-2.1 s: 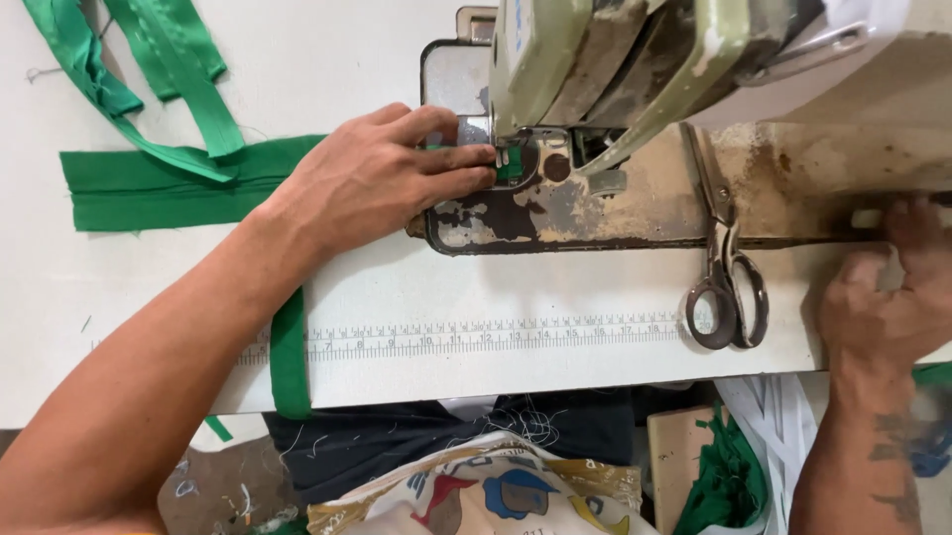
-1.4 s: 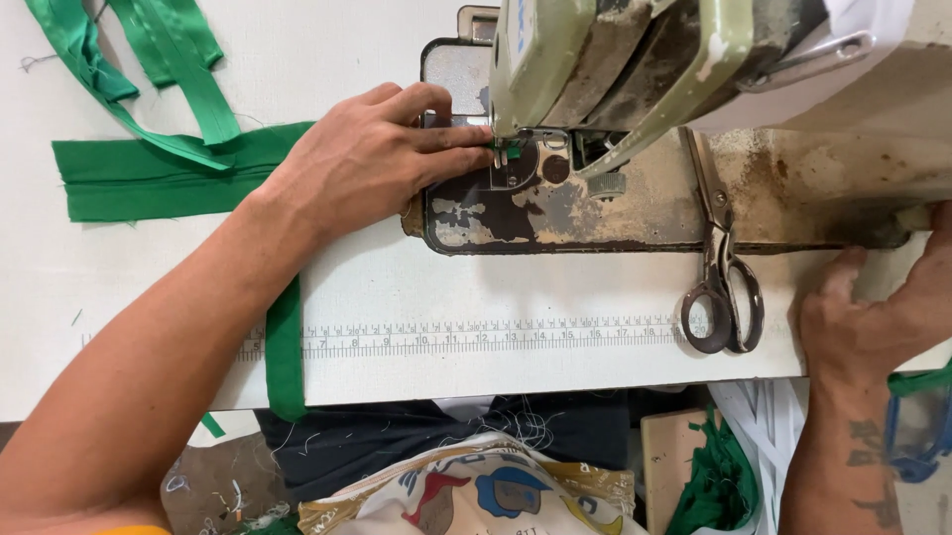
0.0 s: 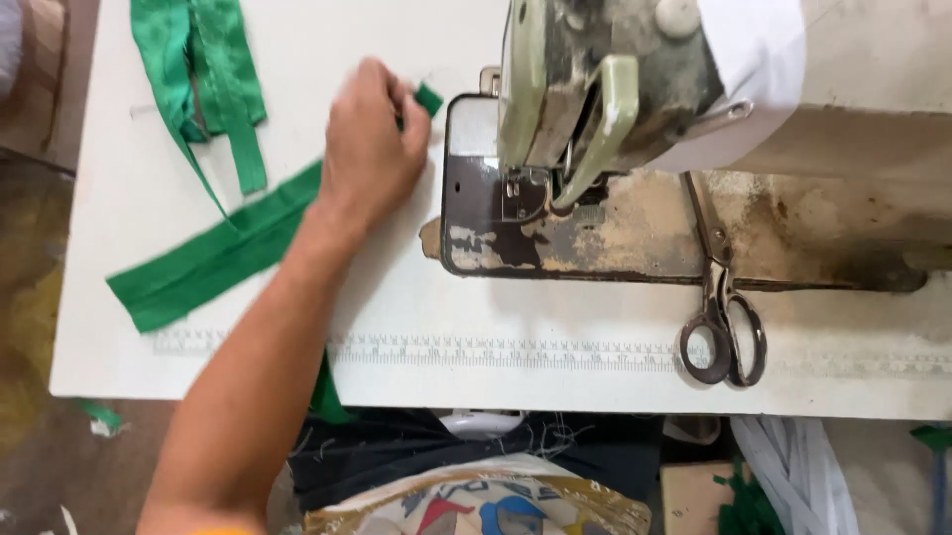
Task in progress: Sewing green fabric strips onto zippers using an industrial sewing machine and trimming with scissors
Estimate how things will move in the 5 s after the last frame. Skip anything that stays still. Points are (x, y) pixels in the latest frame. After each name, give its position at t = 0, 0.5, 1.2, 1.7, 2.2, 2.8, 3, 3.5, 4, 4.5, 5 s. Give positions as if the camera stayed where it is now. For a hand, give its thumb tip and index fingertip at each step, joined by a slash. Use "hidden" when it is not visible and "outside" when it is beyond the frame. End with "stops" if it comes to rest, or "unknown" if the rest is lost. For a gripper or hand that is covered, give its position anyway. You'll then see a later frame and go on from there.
green fabric zipper strip: (275, 223) (261, 317) (273, 327) (271, 334) (279, 327) (250, 323) (221, 345) (307, 338) (312, 347) (301, 335) (316, 327)
large metal scissors: (717, 275) (717, 275) (692, 400) (664, 389) (666, 424) (792, 282) (749, 289) stops
left hand: (403, 97)/(397, 105) (446, 256)/(426, 235) (426, 331)/(426, 339) (435, 343)/(431, 341) (453, 352)/(440, 349) (406, 289)/(413, 278) (400, 268)/(391, 275) (461, 321)/(506, 318) (465, 342)/(516, 313) (464, 353)/(504, 312) (490, 389)/(502, 305)

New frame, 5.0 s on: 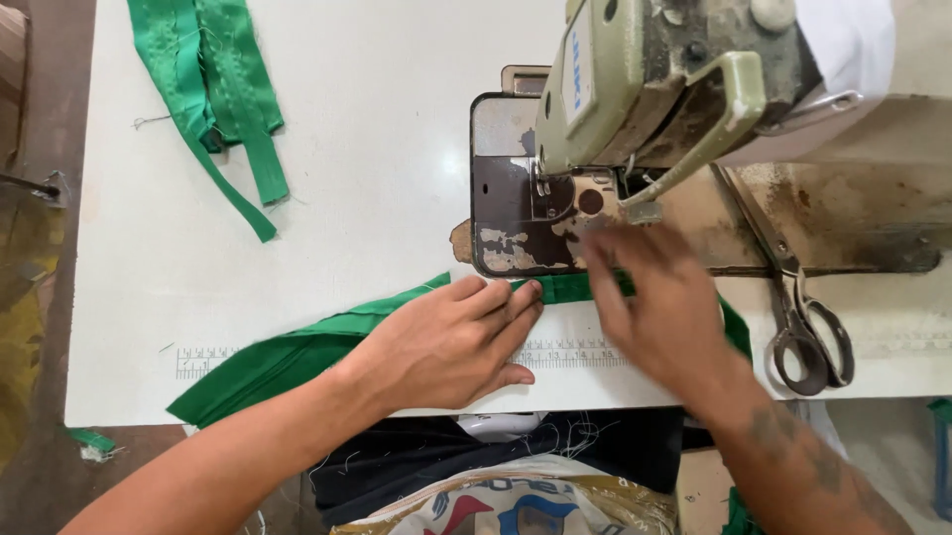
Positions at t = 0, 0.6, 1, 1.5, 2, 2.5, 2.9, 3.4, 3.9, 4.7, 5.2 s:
green fabric zipper strip: (354, 327) (363, 329) (370, 340) (380, 336) (362, 336) (449, 350) (355, 350) (347, 361) (348, 358) stops
large metal scissors: (787, 275) (787, 275) (787, 275) (787, 275) (787, 275) (787, 275) (787, 275) (759, 354) (674, 455) (633, 441) (633, 436)
left hand: (534, 381)/(540, 296) (544, 384)/(537, 304) (554, 391)/(529, 311) (542, 376)/(541, 326) (496, 321)/(497, 321) (487, 316)/(514, 301) (505, 320)/(514, 302) (498, 322)/(510, 299) (497, 314)/(507, 296) (488, 312)/(508, 294) (487, 311)/(509, 294)
right hand: (586, 247)/(589, 223) (636, 290)/(637, 306) (596, 330)/(560, 282) (587, 330)/(570, 254) (574, 324)/(551, 275) (588, 324)/(567, 270) (803, 321)/(828, 277) (789, 454)/(781, 362) (750, 517)/(707, 460) outside/(640, 437) (651, 522)/(642, 427)

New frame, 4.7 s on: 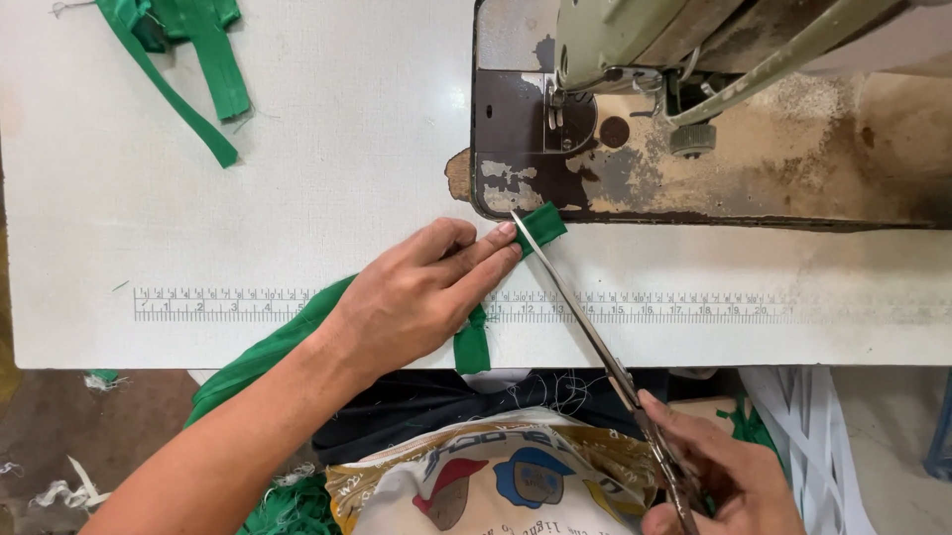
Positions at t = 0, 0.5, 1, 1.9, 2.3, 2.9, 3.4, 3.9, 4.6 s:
green fabric zipper strip: (327, 305) (329, 304) (332, 326) (557, 216) (548, 249) (555, 236) (575, 337) (555, 309) (554, 307)
large metal scissors: (640, 409) (638, 403) (812, 230) (812, 200) stops
left hand: (488, 264)/(511, 245) (486, 263)/(513, 245) (497, 271)/(516, 257) (523, 282)/(556, 245) (540, 313)/(560, 267) (575, 304)/(566, 251) (576, 253)/(566, 219) (555, 235)/(564, 167) (556, 198)/(554, 190)
right hand: (630, 507)/(643, 401) (649, 487)/(647, 391) (792, 326)/(821, 270) (794, 445)/(827, 438) (612, 208)/(620, 164) (588, 169)/(590, 151) (576, 190)/(571, 155) (563, 251)/(595, 158) (572, 204)/(571, 184)

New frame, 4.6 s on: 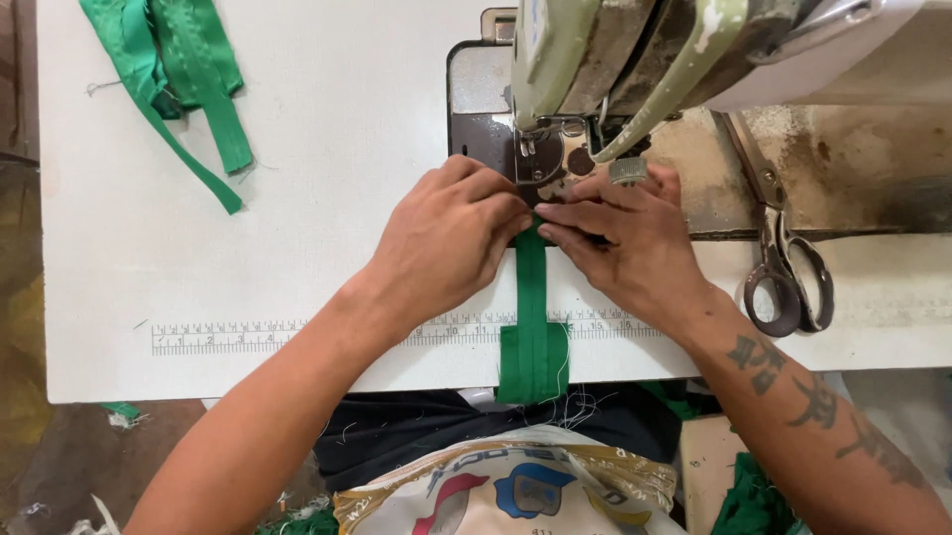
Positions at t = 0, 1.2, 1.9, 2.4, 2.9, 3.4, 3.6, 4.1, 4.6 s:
green fabric zipper strip: (533, 327) (533, 330) (441, 299) (370, 333) (367, 230) (365, 229) (364, 230) (363, 234) (347, 305)
left hand: (526, 226)/(525, 219) (518, 222)/(517, 219) (490, 246)/(529, 187) (428, 244)/(485, 224) (487, 253)/(516, 216) (486, 241)/(512, 208) (487, 243)/(513, 209) (491, 241)/(515, 206) (502, 196)/(515, 194)
right hand: (544, 230)/(540, 212) (548, 228)/(545, 221) (536, 282)/(533, 220) (502, 332)/(532, 259) (511, 313)/(537, 210) (536, 226)/(526, 201) (535, 225)/(525, 202) (530, 222)/(526, 197) (526, 218)/(528, 205)

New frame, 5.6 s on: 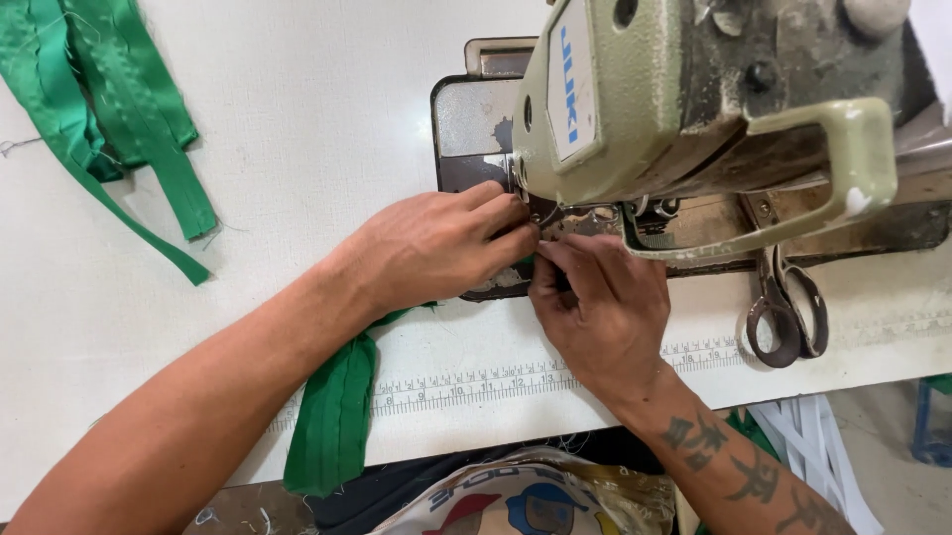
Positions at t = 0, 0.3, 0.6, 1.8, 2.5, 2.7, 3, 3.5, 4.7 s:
green fabric zipper strip: (345, 360) (347, 359) (347, 359) (344, 422) (328, 402) (330, 400) (332, 405) (331, 413) (330, 428)
left hand: (508, 233)/(533, 232) (509, 227)/(531, 222) (508, 230)/(533, 226) (456, 285)/(517, 257) (476, 276)/(523, 249) (475, 276)/(520, 250) (484, 274)/(513, 254) (482, 291)/(510, 250) (487, 292)/(517, 240)
right hand: (549, 251)/(543, 252) (520, 256)/(548, 248) (542, 249)/(548, 251) (544, 320)/(529, 254) (559, 305)/(530, 246) (564, 300)/(530, 249) (572, 275)/(554, 230) (564, 278)/(525, 243) (552, 246)/(536, 206)

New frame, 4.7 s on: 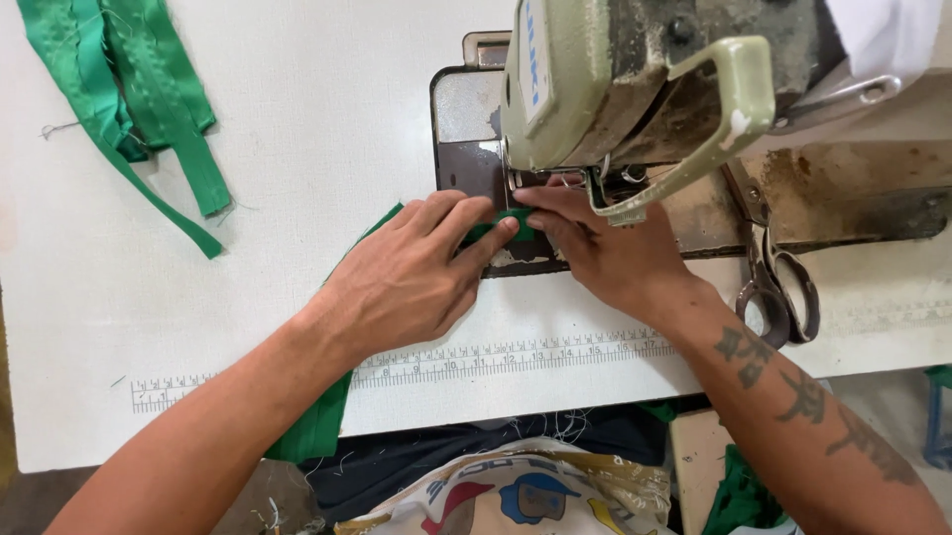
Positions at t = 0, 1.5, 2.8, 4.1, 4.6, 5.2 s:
green fabric zipper strip: (330, 394) (363, 313) (520, 336) (499, 333) (393, 417) (332, 362)
left hand: (481, 270)/(510, 220) (491, 276)/(517, 228) (511, 224)/(503, 218) (512, 312)/(495, 229) (473, 266)/(511, 235) (467, 259)/(498, 246)
right hand: (545, 228)/(531, 191) (546, 197)/(564, 176) (612, 210)/(547, 224) (561, 271)/(526, 233) (538, 299)/(532, 237) (521, 316)/(527, 230)

